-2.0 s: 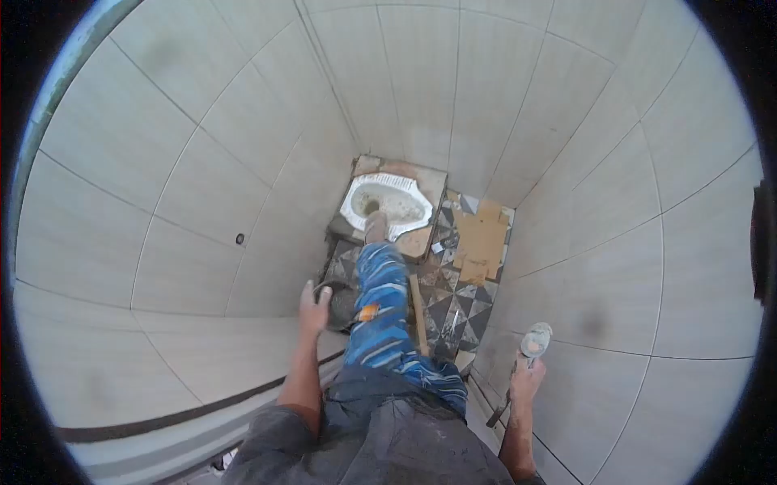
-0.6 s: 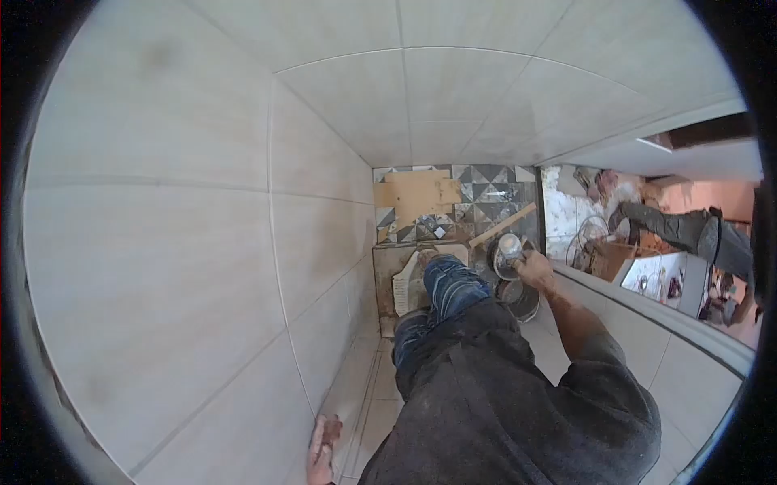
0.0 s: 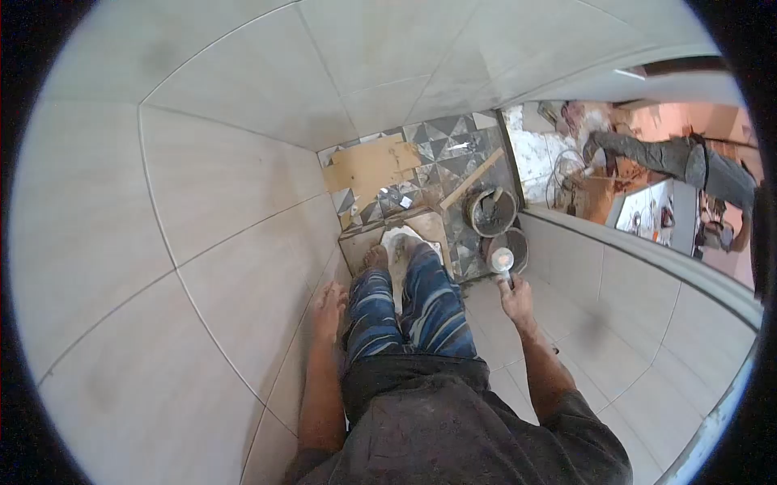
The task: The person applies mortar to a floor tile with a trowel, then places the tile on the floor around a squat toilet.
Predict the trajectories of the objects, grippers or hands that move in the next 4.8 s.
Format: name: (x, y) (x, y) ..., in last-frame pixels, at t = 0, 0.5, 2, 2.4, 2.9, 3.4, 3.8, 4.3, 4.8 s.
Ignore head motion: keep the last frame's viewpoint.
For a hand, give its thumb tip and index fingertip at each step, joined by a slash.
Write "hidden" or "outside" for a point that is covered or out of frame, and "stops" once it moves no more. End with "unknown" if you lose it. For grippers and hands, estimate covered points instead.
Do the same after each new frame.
short-handled mallet with grey head: (504, 266) (498, 265) (432, 245) (430, 243) (428, 241) (439, 227) (444, 195) (443, 203) (443, 203)
left hand: (332, 286)/(337, 283) (408, 284)/(402, 270) (421, 227)/(442, 217) (424, 224)/(441, 218) (410, 221)/(418, 198) (414, 221)/(416, 202) (417, 221)/(418, 208) (422, 226)/(439, 216) (432, 228)/(444, 215)
right hand: (498, 280)/(506, 282) (500, 274)/(505, 279) (438, 252)/(441, 245) (436, 249)/(439, 244) (434, 245)/(437, 240) (443, 231)/(446, 228) (448, 207)/(448, 203) (446, 264)/(456, 259) (442, 249)/(451, 245)

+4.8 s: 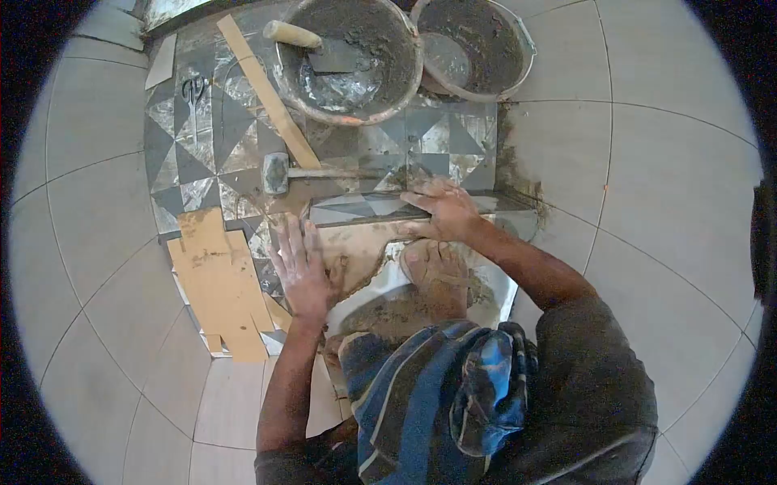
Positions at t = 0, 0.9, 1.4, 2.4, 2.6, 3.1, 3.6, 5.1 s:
left hand: (341, 257)/(309, 223) (341, 260)/(310, 222) (340, 260)/(305, 222) (345, 256)/(273, 243) (347, 257)/(273, 240) (346, 253)/(274, 242) (349, 258)/(281, 242) (271, 275)/(257, 275)
right hand: (407, 233)/(406, 195) (405, 239)/(401, 191) (406, 234)/(407, 176) (370, 243)/(366, 186) (370, 242)/(369, 185) (366, 240)/(368, 178) (365, 239)/(369, 177) (321, 254)/(311, 194)

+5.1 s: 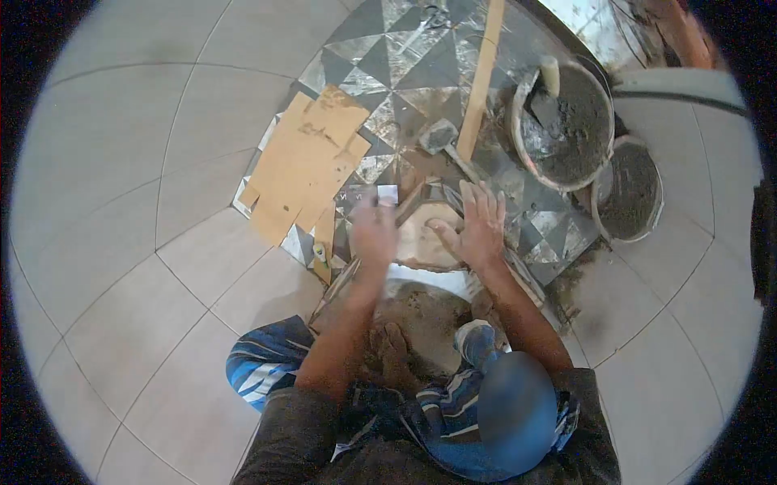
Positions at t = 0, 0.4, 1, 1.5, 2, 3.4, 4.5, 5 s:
left hand: (388, 202)/(371, 189) (420, 207)/(394, 181) (413, 209)/(392, 188) (413, 199)/(390, 180) (416, 202)/(392, 180) (408, 199)/(391, 183) (401, 194)/(386, 180) (405, 195)/(384, 183)
right hand: (438, 224)/(470, 184) (433, 220)/(451, 177) (429, 219)/(451, 178) (432, 217)/(451, 177) (431, 224)/(460, 180) (433, 206)/(455, 176) (429, 208)/(450, 175) (430, 208)/(445, 175)

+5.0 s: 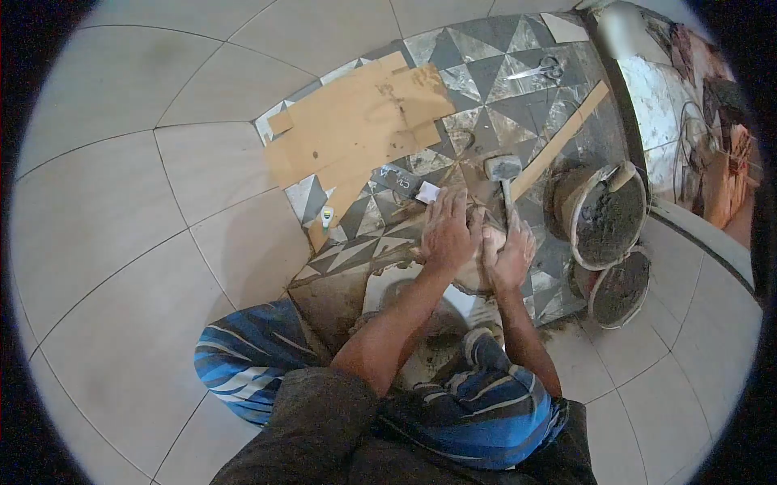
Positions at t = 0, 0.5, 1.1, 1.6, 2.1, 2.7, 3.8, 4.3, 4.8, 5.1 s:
left hand: (479, 212)/(461, 190) (479, 210)/(460, 192) (478, 212)/(463, 193) (469, 208)/(460, 189) (483, 240)/(483, 206) (493, 256)/(488, 206) (481, 225)/(469, 191) (477, 218)/(467, 189) (492, 229)/(480, 196) (489, 229)/(479, 196)
right hand: (490, 234)/(516, 212) (488, 234)/(516, 211) (489, 233)/(520, 211) (487, 236)/(523, 217) (546, 341)/(551, 337) (507, 338)/(544, 328) (499, 336)/(531, 323) (499, 272)/(533, 249) (489, 264)/(523, 244) (489, 262)/(522, 241)

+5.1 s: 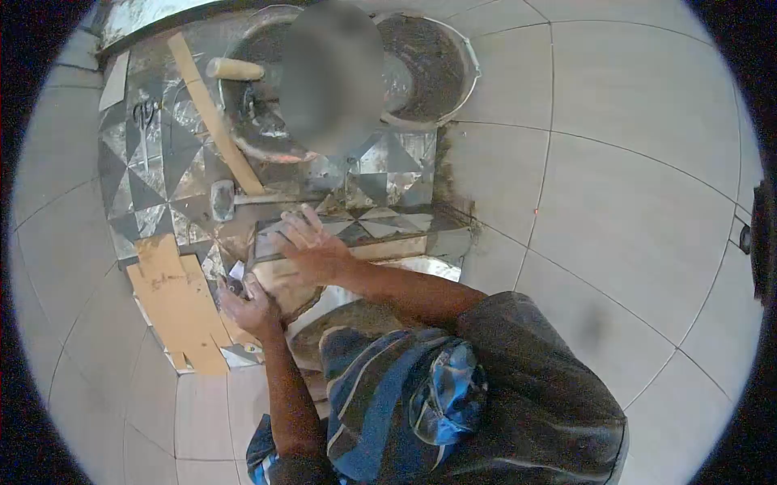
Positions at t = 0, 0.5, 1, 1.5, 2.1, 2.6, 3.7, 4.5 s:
left hand: (249, 276)/(220, 277) (249, 281)/(217, 284) (251, 278)/(214, 280) (266, 269)/(225, 272) (269, 268)/(228, 270) (262, 267)/(217, 278) (226, 308)/(203, 315) (234, 290)/(228, 286)
right hand: (282, 285)/(274, 233) (280, 289)/(272, 234) (280, 286)/(268, 232) (328, 263)/(324, 217) (331, 261)/(323, 219) (330, 266)/(329, 215) (324, 264)/(322, 215) (324, 263)/(326, 211)

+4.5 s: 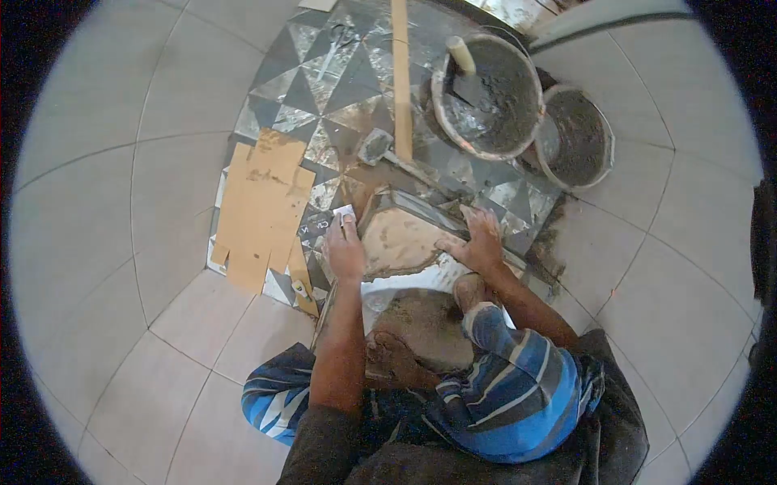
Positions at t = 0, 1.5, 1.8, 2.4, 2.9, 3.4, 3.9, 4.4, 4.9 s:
left hand: (349, 219)/(340, 214) (349, 213)/(345, 215) (346, 213)/(345, 215) (349, 216)/(347, 220) (388, 227)/(350, 201) (389, 227)/(348, 203) (388, 226)/(348, 202) (375, 222)/(352, 200) (346, 231)/(326, 209)
right hand: (442, 244)/(466, 206) (448, 231)/(467, 209) (448, 232)/(469, 208) (460, 251)/(486, 218) (459, 254)/(484, 214) (457, 255)/(481, 212) (458, 254)/(485, 213) (456, 249)/(479, 210) (417, 238)/(431, 192)

